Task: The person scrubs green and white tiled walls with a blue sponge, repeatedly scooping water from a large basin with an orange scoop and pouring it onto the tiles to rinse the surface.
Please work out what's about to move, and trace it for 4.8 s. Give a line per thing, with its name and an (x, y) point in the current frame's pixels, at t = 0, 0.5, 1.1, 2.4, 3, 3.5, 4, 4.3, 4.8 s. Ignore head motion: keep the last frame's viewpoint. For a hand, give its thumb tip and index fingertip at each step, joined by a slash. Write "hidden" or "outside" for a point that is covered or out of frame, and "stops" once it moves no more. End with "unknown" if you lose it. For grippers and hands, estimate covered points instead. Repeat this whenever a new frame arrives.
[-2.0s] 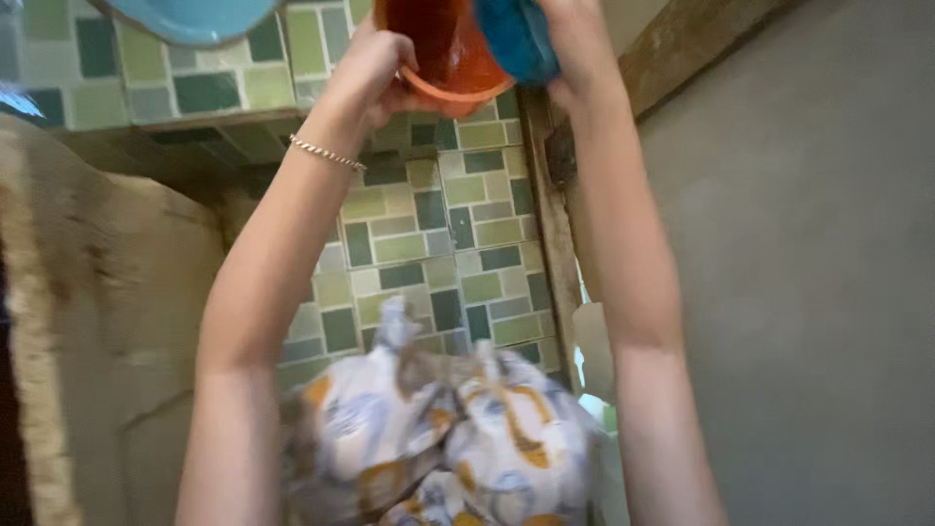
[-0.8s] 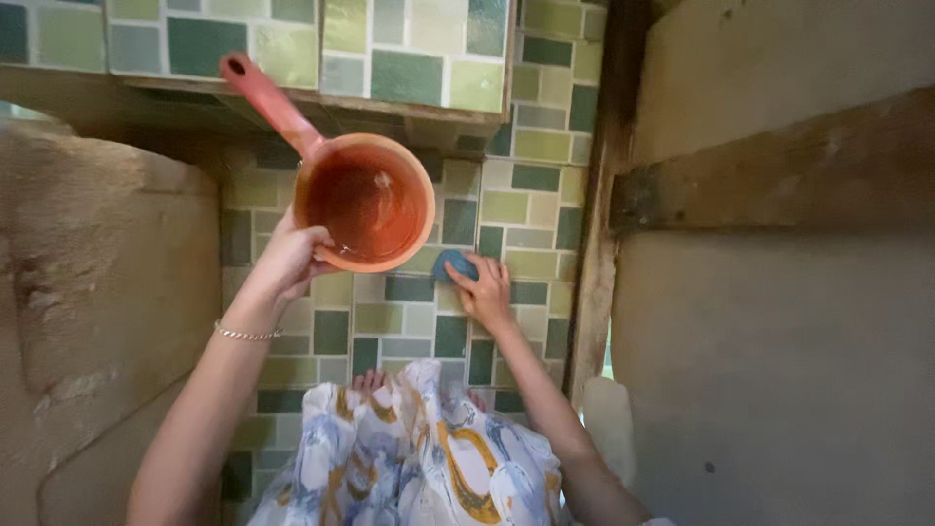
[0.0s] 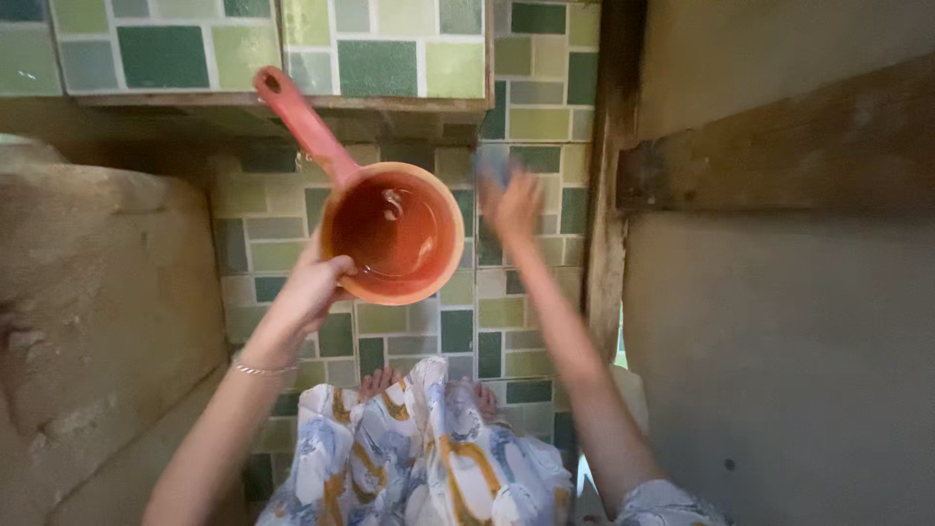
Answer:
orange plastic water scoop: (390, 232) (374, 223) (386, 210) (417, 226) (411, 255) (332, 284) (325, 312) (294, 346) (271, 377)
blue scrub brush: (492, 167) (466, 207) (476, 184) (561, 236) (574, 200) (544, 141) hidden hidden hidden
left hand: (352, 267)/(343, 212) (339, 257)/(328, 203) (349, 247)/(339, 188) (379, 261)/(370, 199) (376, 298)/(362, 239) (305, 342)/(280, 279) (302, 372)/(284, 309) (270, 406)/(239, 341) (254, 433)/(221, 378)
right hand: (484, 185)/(515, 163) (458, 215)/(458, 192) (453, 204)/(475, 165) (545, 250)/(567, 222) (560, 219)/(575, 193) (535, 159)/(547, 126) (531, 245)/(531, 223) (503, 294)/(505, 264) (491, 225)/(503, 195)

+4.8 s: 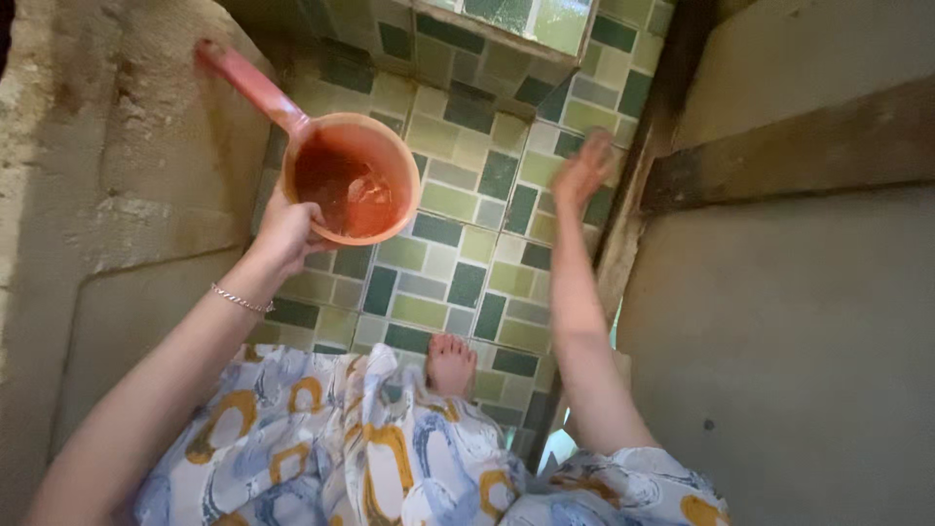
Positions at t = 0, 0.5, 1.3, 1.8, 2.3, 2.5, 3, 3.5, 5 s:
orange plastic water scoop: (351, 178) (346, 180) (334, 201) (304, 194) (276, 137) (272, 133) (258, 139) (261, 157) (297, 210)
blue scrub brush: hidden (468, 172) (409, 209) (391, 128) (372, 86) (378, 89) (392, 97) (392, 168) (355, 89)
left hand: (319, 218)/(304, 162) (315, 219)/(306, 176) (306, 236)/(302, 193) (266, 218)/(255, 160) (236, 178)/(218, 112) (239, 161)/(213, 92) (224, 166)/(198, 89) (236, 188)/(216, 114) (261, 244)/(251, 200)
right hand: (571, 146)/(592, 120) (465, 192)/(448, 164) (399, 224)/(392, 203) (377, 145)/(391, 124) (359, 105)/(371, 85) (324, 178)/(329, 145) (385, 121)/(391, 89) (394, 189)/(376, 168) (353, 116)/(345, 84)

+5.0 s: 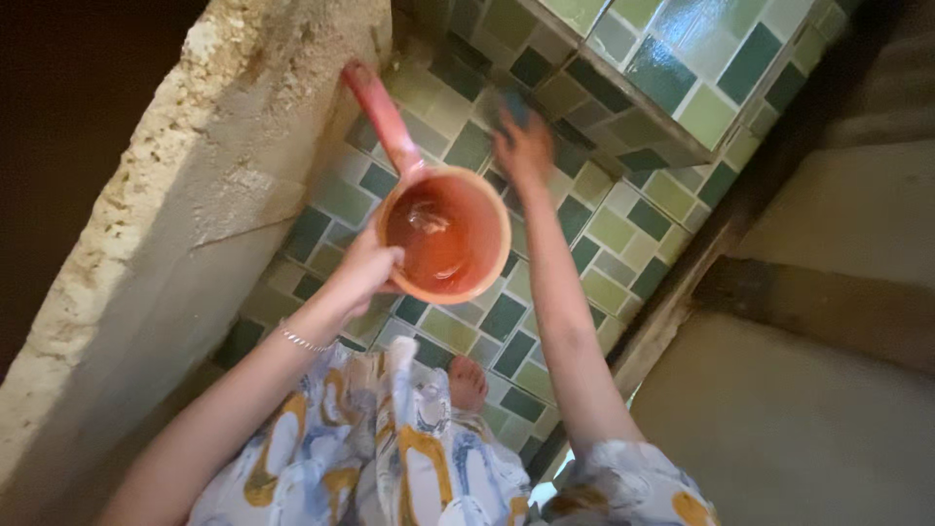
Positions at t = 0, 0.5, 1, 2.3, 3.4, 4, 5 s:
orange plastic water scoop: (443, 234) (468, 212) (449, 229) (488, 117) (478, 103) (470, 130) (462, 265)
blue scrub brush: (513, 113) (466, 89) (461, 94) hidden (370, 134) hidden (440, 280)
left hand: (401, 261)/(396, 206) (427, 242)/(420, 183) (403, 255)/(403, 197) (421, 136)/(418, 39) (419, 131)/(401, 32) (399, 149)/(391, 54) (433, 294)/(422, 239)
right hand: (498, 137)/(505, 104) (466, 119)/(469, 81) (483, 117)/(467, 83) (407, 190)/(404, 156) (367, 183)/(374, 149) (394, 179)/(393, 143) (452, 308)/(439, 273)

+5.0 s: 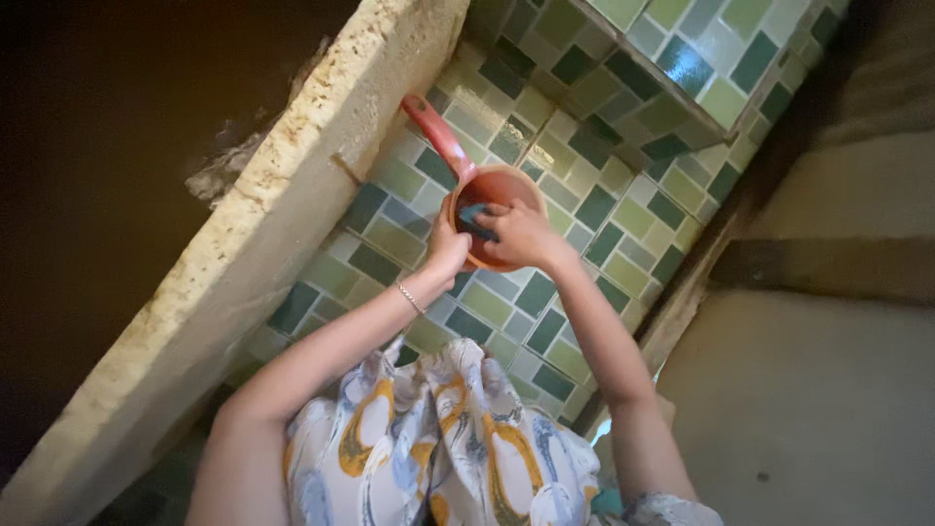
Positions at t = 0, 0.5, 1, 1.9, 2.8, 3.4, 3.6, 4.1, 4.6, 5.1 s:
orange plastic water scoop: (495, 212) (487, 228) (491, 220) (443, 235) (403, 217) (393, 209) (394, 209) (399, 215) (395, 204) (393, 212)
blue scrub brush: (476, 221) (559, 160) (561, 160) (514, 110) (439, 111) (434, 101) (462, 71) (419, 121) (463, 43) (441, 95)
left hand: (467, 237)/(461, 184) (465, 252)/(440, 214) (455, 206)/(467, 158) (407, 239)/(412, 221) (372, 242)/(373, 216) (370, 239)/(372, 214) (367, 242)/(365, 209) (368, 245)/(365, 209) (367, 238)/(358, 200) (364, 244)/(353, 212)
right hand: (487, 246)/(475, 216) (575, 170)/(562, 138) (577, 169)/(567, 142) (531, 151)/(514, 113) (430, 158)/(433, 112) (414, 145)/(430, 102) (466, 119)/(465, 75) (439, 165)/(420, 134) (474, 89)/(462, 54) (465, 129)/(446, 95)

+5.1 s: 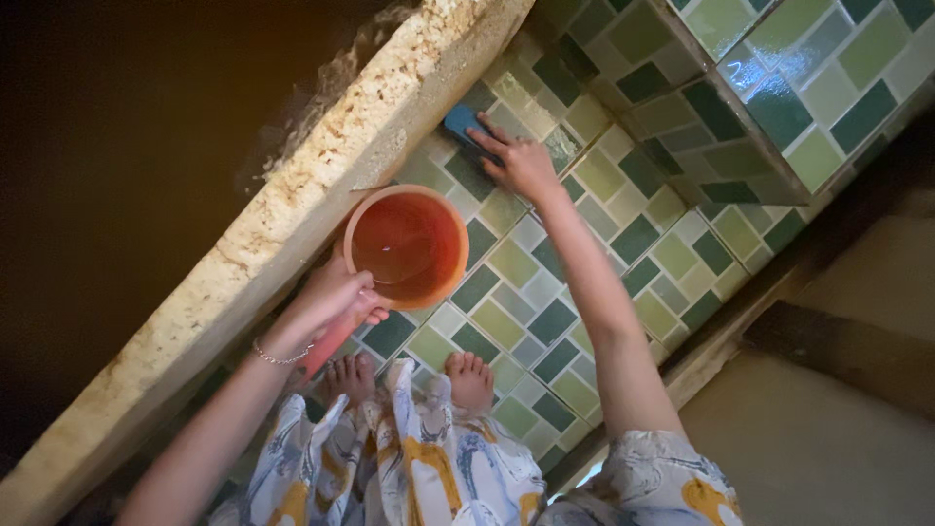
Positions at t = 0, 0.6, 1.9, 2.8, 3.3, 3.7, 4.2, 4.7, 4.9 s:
orange plastic water scoop: (405, 248) (398, 256) (405, 265) (397, 267) (397, 269) (405, 275) (416, 247) (418, 250) (407, 266)
blue scrub brush: (469, 129) (458, 136) (528, 82) (472, 108) (451, 147) (532, 127) (491, 199) (422, 318) (514, 212)
left hand: (371, 280)/(364, 242) (363, 289)/(361, 253) (366, 293)/(359, 247) (360, 296)/(346, 243) (358, 298)/(346, 248) (361, 295)/(355, 256) (379, 274)/(394, 257) (381, 286)/(388, 250) (367, 303)/(373, 270)
right hand: (489, 165)/(474, 130) (424, 170)/(477, 127) (499, 101)/(574, 51) (443, 144)/(508, 77) (434, 194)/(471, 123) (507, 174)/(551, 96) (479, 236)/(491, 196) (421, 324)/(433, 263) (489, 239)/(534, 183)

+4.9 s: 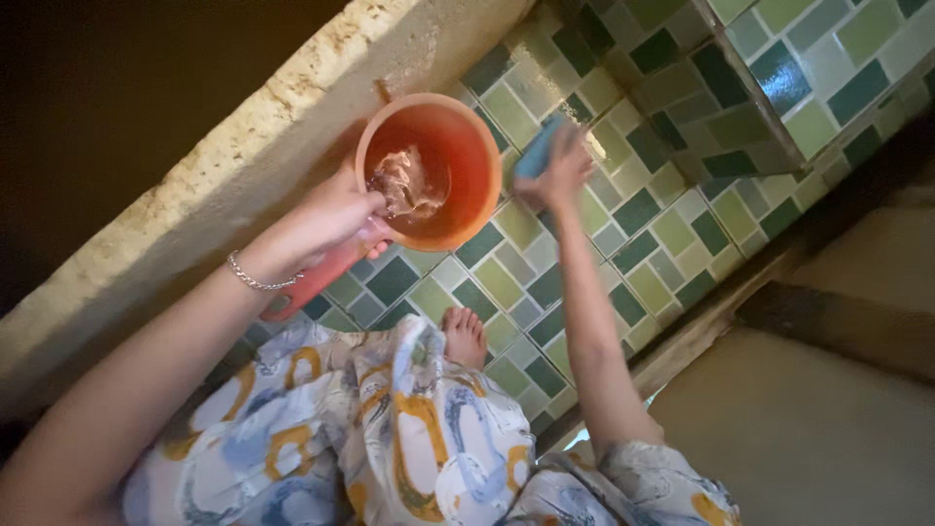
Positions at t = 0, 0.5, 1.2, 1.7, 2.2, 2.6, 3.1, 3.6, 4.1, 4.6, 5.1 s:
orange plastic water scoop: (427, 174) (437, 180) (433, 188) (443, 183) (457, 187) (462, 188) (468, 178) (464, 176) (478, 195) (480, 206) (501, 218)
blue scrub brush: (539, 152) (441, 259) (590, 166) (537, 202) (482, 268) (586, 164) (566, 175) (480, 257) (570, 223) (609, 221) (585, 280)
left hand: (384, 205)/(392, 177) (398, 215)/(408, 177) (392, 217)/(400, 182) (396, 203)/(390, 133) (412, 204)/(405, 135) (414, 206)/(412, 135) (422, 195)/(422, 125) (427, 189)/(416, 125) (432, 209)/(429, 140) (439, 222)/(437, 154) (460, 231)/(463, 166)
right hand: (510, 179)/(563, 123) (434, 285)/(449, 228) (568, 177)/(592, 155) (531, 201)/(567, 196) (472, 277)/(469, 255) (566, 177)/(583, 154) (556, 184)/(559, 191) (478, 271)/(475, 258) (558, 229)/(576, 216) (589, 231)/(607, 211) (580, 283)/(597, 282)

